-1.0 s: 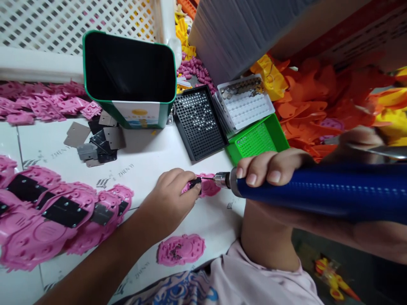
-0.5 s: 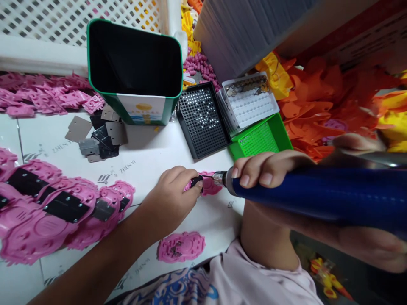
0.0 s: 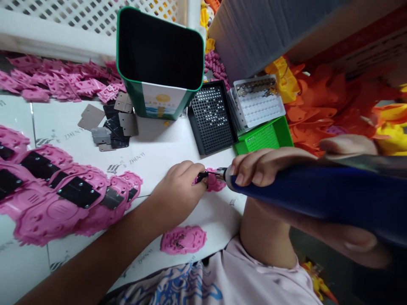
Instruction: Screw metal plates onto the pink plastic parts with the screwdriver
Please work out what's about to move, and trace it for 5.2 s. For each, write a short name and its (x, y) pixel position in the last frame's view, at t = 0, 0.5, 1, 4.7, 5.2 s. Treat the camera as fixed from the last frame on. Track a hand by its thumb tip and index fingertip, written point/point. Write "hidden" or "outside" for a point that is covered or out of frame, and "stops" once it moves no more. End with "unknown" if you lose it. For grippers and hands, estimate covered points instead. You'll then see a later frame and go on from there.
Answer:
blue electric screwdriver: (318, 191) hidden outside (321, 206) (321, 222)
left hand: (204, 183)/(203, 187) (205, 188)/(208, 174) (204, 187)/(208, 175) (205, 193)/(203, 185) (205, 195)/(203, 185)

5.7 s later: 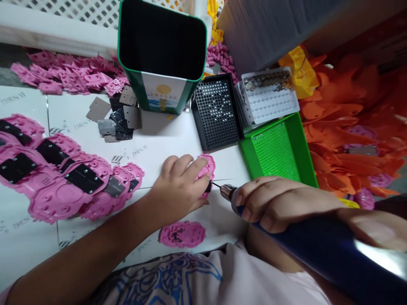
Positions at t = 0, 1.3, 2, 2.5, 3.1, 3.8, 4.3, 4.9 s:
blue electric screwdriver: (321, 244) hidden hidden (376, 194) (368, 217) (363, 228) hidden (363, 225)
pink plastic part with black plate: (205, 175) (205, 184) (205, 179) stops
left hand: (208, 197)/(206, 176) (195, 191)/(205, 179) (203, 192)/(199, 174) (204, 190)/(199, 173) (204, 193)/(199, 172) stops
right hand: (343, 251)/(270, 234) (406, 42)/outside unknown

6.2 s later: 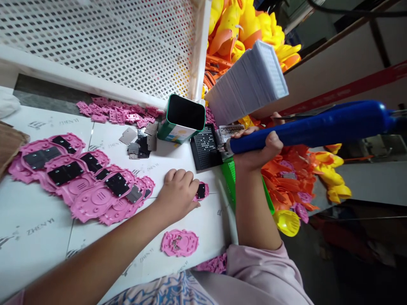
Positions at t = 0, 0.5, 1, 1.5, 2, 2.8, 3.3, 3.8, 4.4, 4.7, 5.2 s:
blue electric screwdriver: (308, 131) (318, 196) (310, 204) (307, 207) (296, 216) (319, 224) (296, 202) (307, 207) (322, 201) stops
pink plastic part with black plate: (199, 191) (199, 191) (199, 191) (199, 191) (200, 191) (131, 193) hidden hidden hidden hidden hidden
grey metal plate: hidden hidden hidden hidden hidden hidden hidden hidden hidden (148, 147) (161, 184)
left hand: (198, 205)/(194, 187) (199, 205)/(194, 186) (199, 204)/(194, 187) (199, 205)/(194, 187) (200, 204)/(194, 188) (145, 205)/(133, 176) (111, 117)/(83, 95) outside (147, 169)/(139, 157) (151, 150)/(142, 138) (172, 192)/(176, 172)
right hand: (271, 135)/(265, 125) (309, 199)/(287, 176) (296, 205)/(277, 181) (288, 211)/(274, 183) (272, 221)/(250, 198) (306, 230)/(281, 198) (288, 210)/(275, 182) (298, 208)/(291, 178) (287, 207)/(283, 184) (290, 208)/(286, 184) (294, 210)/(290, 185)

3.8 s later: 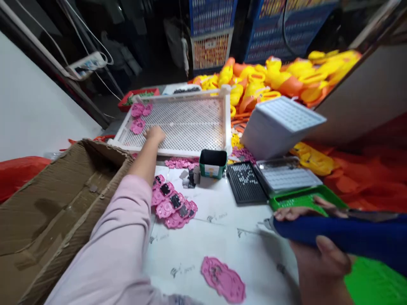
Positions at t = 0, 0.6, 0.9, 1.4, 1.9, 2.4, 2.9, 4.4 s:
blue electric screwdriver: (340, 235) (383, 236) (383, 238) (388, 239) (398, 237) (390, 237) (391, 235) (347, 148)
pink plastic part: (223, 279) (223, 279) (223, 279) (223, 279) (223, 279) (226, 275) (226, 271) (252, 233)
grey metal plate: hidden hidden (195, 177) (196, 196) (212, 271) (215, 275) (219, 276) (241, 220)
left hand: (167, 127)/(161, 124) (192, 189)/(189, 182) (197, 178)/(192, 171) (204, 204)/(207, 190) (210, 274)/(217, 270) (208, 273)/(217, 273) (210, 274)/(220, 275) (241, 226)/(245, 223)
right hand: (318, 230)/(314, 200) (312, 231)/(316, 210) (314, 233)/(317, 209) (320, 235)/(323, 210) (328, 235)/(320, 222) (326, 233)/(320, 223) (325, 233)/(322, 217) (306, 153)/(299, 152)

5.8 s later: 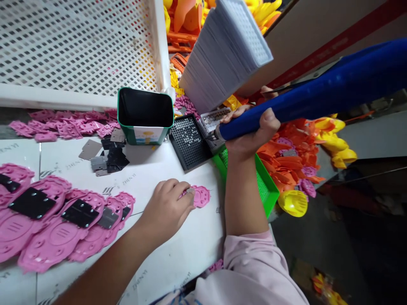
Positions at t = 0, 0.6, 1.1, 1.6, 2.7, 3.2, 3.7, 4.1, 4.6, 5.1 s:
blue electric screwdriver: (312, 96) (329, 156) (275, 183) (250, 182) (244, 186) (245, 189) (245, 193) (300, 110) hidden hidden
pink plastic part: (195, 197) (195, 196) (198, 193) (198, 192) (196, 194) (197, 195) (197, 193) (195, 190) (188, 188) (187, 188)
grey metal plate: (189, 194) (189, 198) (192, 195) (193, 194) (192, 194) (191, 195) (190, 196) (196, 199) (192, 197) (192, 195)
left hand: (191, 203)/(194, 196) (191, 203)/(195, 194) (193, 199)/(195, 184) (193, 198)/(195, 186) (192, 200)/(195, 196) (190, 202)/(191, 200) (195, 207)/(191, 205) (189, 205)/(197, 202) (187, 201)/(190, 196) (188, 202)/(190, 196)
right hand: (266, 110)/(262, 97) (342, 151)/(326, 114) (322, 203)/(294, 172) (259, 186)/(247, 185) (255, 193)/(239, 185) unknown

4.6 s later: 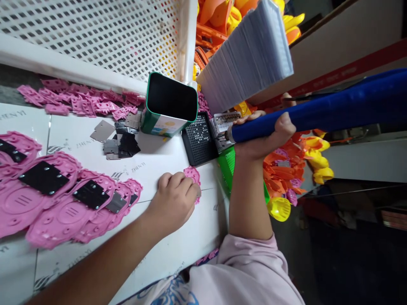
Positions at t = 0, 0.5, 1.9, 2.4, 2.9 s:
blue electric screwdriver: hidden hidden outside outside (326, 201)
left hand: (191, 195)/(194, 190) (192, 196)/(194, 191) (198, 191)/(198, 190) (200, 198)/(199, 183) (197, 197)/(198, 186)

